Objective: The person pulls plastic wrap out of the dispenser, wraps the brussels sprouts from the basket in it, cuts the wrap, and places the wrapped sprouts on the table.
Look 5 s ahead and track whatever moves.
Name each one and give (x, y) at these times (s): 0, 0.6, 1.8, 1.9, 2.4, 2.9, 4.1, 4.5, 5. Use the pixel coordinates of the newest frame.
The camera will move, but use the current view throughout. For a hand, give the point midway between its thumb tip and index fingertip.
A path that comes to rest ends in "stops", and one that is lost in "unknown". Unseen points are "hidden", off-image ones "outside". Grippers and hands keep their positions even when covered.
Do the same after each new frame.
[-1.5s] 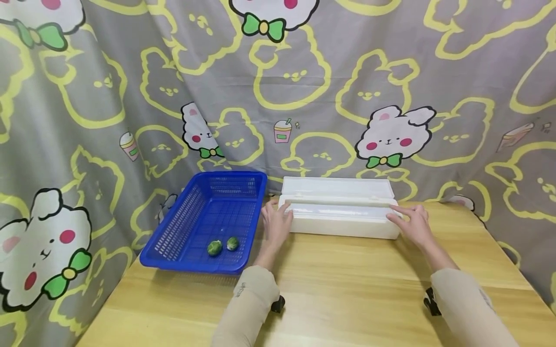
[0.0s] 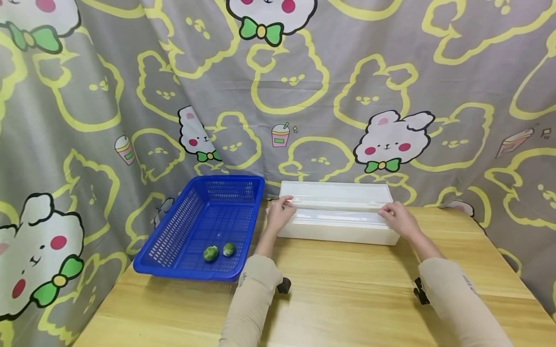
clear plastic wrap sheet: (337, 212) (337, 211) (340, 202) (341, 200) (341, 197) (340, 194) (338, 189) (340, 186) (341, 183)
left hand: (294, 202) (292, 204) (289, 187) (289, 185) (286, 178) (284, 172) (280, 161) (279, 157) (278, 152)
right hand: (383, 214) (386, 212) (396, 190) (398, 188) (402, 180) (404, 172) (414, 161) (418, 154) (425, 148)

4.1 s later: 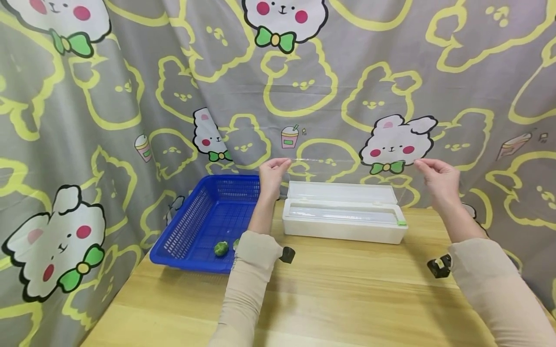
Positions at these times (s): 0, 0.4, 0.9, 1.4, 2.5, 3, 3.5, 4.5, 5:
clear plastic wrap sheet: (347, 185) (350, 182) (351, 179) (354, 177) (355, 210) (353, 246) (351, 275) (344, 271) (346, 273)
left hand: (291, 160) (290, 156) (290, 151) (291, 146) (286, 212) (283, 266) (283, 300) (288, 313) (293, 305)
right hand: (418, 160) (422, 154) (428, 148) (437, 144) (456, 208) (455, 266) (429, 313) (405, 315) (415, 300)

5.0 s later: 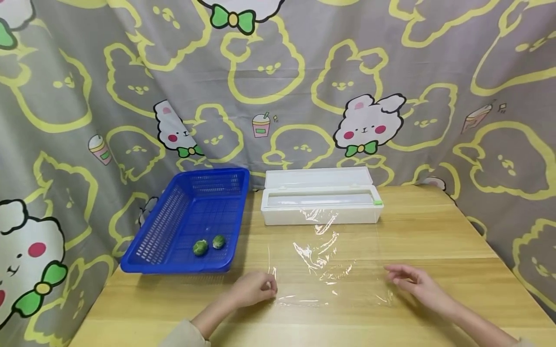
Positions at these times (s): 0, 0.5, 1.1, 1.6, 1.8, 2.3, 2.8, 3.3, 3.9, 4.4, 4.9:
green brussels sprout: (201, 248) (201, 248) (201, 248) (201, 248) (201, 248) (201, 248) (201, 248) (201, 248) (201, 244) (205, 231) (227, 226)
left hand: (276, 297) (275, 286) (268, 283) (262, 284) (244, 274) (209, 240) (191, 231) (203, 240) (205, 247) (209, 234) (232, 228)
right hand: (392, 278) (382, 285) stops

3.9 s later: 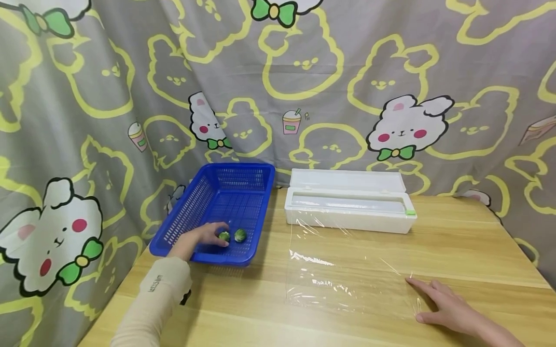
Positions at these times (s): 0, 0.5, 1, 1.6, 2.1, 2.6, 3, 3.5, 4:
green brussels sprout: (224, 237) (229, 224) (252, 222) (314, 244) (343, 272) (347, 279) stops
left hand: (227, 240) (233, 228) (257, 224) (319, 246) (349, 278) (355, 287) (355, 289) (341, 285) (301, 295)

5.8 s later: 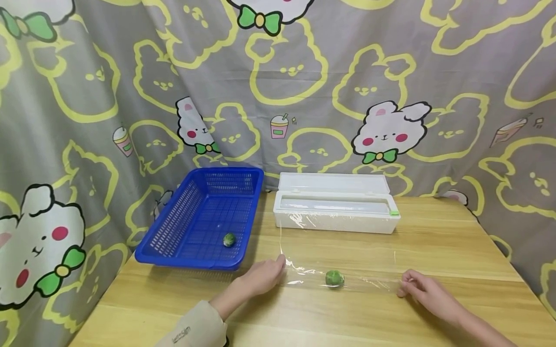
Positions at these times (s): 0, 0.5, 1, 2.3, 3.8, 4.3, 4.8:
green brussels sprout: (334, 279) (334, 279) (334, 279) (337, 280) (334, 276) (333, 268) (334, 263)
clear plastic wrap sheet: (339, 265) (338, 265) (339, 265) (340, 266) (338, 260) (336, 255) (337, 252)
left hand: (283, 271) (282, 272) (285, 275) (337, 284) (334, 277) (331, 267) (330, 266)
right hand: (403, 287) (399, 290) (397, 288) (398, 290) (337, 279) (336, 267) (338, 257)

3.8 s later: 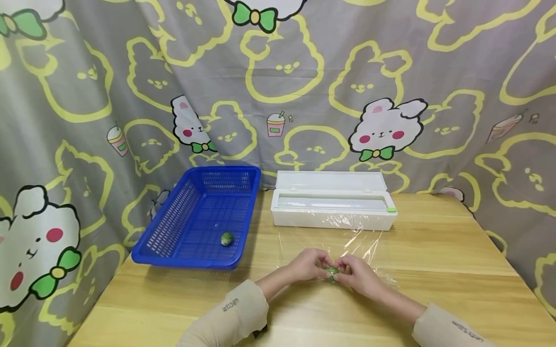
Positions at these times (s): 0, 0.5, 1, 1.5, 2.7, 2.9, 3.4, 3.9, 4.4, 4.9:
green brussels sprout: (332, 274) (331, 266) (331, 261) (328, 256) (328, 245) (326, 242) (327, 237) (326, 234) stops
clear plastic wrap sheet: (335, 258) (334, 253) (334, 250) (332, 245) (331, 241) (330, 240) (329, 237) (329, 235) (331, 233) (342, 237)
left hand: (332, 275) (328, 265) (328, 264) (326, 255) (327, 246) (328, 244) (325, 239) stops
right hand: (335, 276) (333, 265) (335, 254) (332, 259) (330, 247) (331, 243) (331, 238) (333, 237) (336, 235) (356, 210)

